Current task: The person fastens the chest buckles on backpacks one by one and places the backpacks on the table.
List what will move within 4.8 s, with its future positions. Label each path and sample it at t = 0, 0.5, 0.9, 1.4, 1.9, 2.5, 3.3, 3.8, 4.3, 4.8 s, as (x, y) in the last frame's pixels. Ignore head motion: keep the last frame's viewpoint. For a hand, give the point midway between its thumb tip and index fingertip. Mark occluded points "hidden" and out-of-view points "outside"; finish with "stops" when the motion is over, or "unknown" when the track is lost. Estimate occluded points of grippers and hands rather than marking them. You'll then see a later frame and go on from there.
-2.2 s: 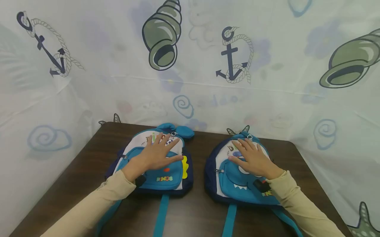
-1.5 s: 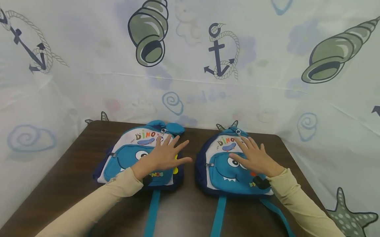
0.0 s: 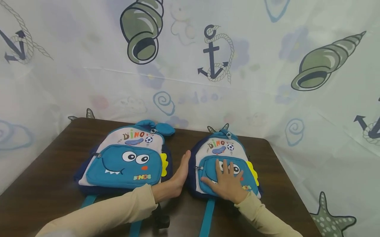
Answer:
blue dinosaur backpack: (223, 167) (224, 168) (225, 167) (228, 167) (225, 166) (218, 162) (229, 156) (235, 155) (231, 153) (231, 154)
left hand: (183, 153) (186, 158) (190, 156) (201, 153) (208, 147) (220, 139) (247, 130) (248, 127) (238, 131) unknown
right hand: (205, 168) (206, 167) (206, 167) (209, 163) (211, 159) (216, 155) (230, 154) unknown

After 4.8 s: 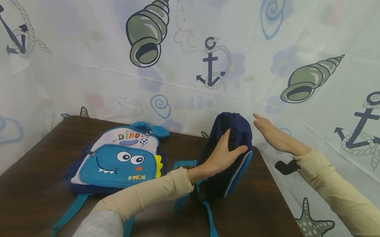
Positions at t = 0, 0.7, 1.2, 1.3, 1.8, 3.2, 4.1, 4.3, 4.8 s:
blue dinosaur backpack: (227, 156) (227, 157) (227, 157) (227, 158) (230, 158) (244, 164) (238, 167) (234, 169) (224, 171)
right hand: (248, 118) (227, 122) stops

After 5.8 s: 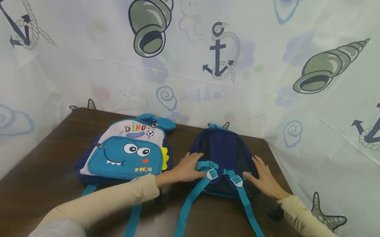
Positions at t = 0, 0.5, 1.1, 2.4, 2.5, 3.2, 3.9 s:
left hand: (200, 164) (208, 163) (216, 163) (215, 160) (214, 159) (214, 156) (223, 159)
right hand: (243, 165) (220, 170) (216, 173) (222, 171) (225, 170) (232, 163) (230, 162)

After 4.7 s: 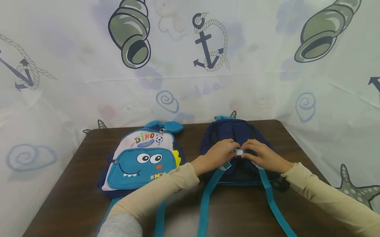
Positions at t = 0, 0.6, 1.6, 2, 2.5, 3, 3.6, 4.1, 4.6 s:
blue dinosaur backpack: (142, 163) (142, 163) (142, 163) (142, 163) (142, 163) (142, 163) (142, 163) (143, 161) (142, 154)
left hand: (234, 151) (235, 150) (196, 144) (171, 144) (137, 150) unknown
right hand: (236, 155) (236, 150) (219, 145) (204, 145) (179, 147) (150, 156) (135, 165) (136, 165) (138, 159)

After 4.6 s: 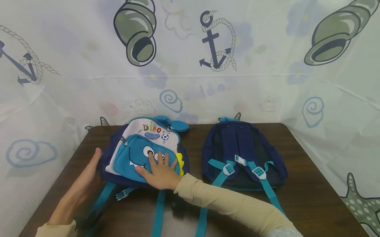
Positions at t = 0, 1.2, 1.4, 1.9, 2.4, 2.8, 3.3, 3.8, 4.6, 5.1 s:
blue dinosaur backpack: (144, 155) (138, 148) (138, 148) (140, 148) (142, 150) (144, 151) (146, 150) (148, 149) (152, 151) (155, 152)
right hand: (139, 159) (140, 150) (141, 150) (144, 148) (157, 141) (168, 133) (159, 109) (128, 112) unknown

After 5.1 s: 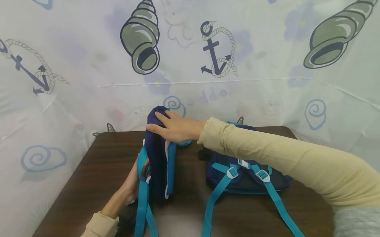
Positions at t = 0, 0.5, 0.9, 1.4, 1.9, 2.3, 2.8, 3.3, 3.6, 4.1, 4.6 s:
blue dinosaur backpack: (159, 155) (171, 157) (171, 158) (166, 160) (155, 162) (150, 163) stops
right hand: (148, 120) (170, 121) (177, 124) (177, 133) (172, 148) (169, 157) (173, 152) (147, 168) stops

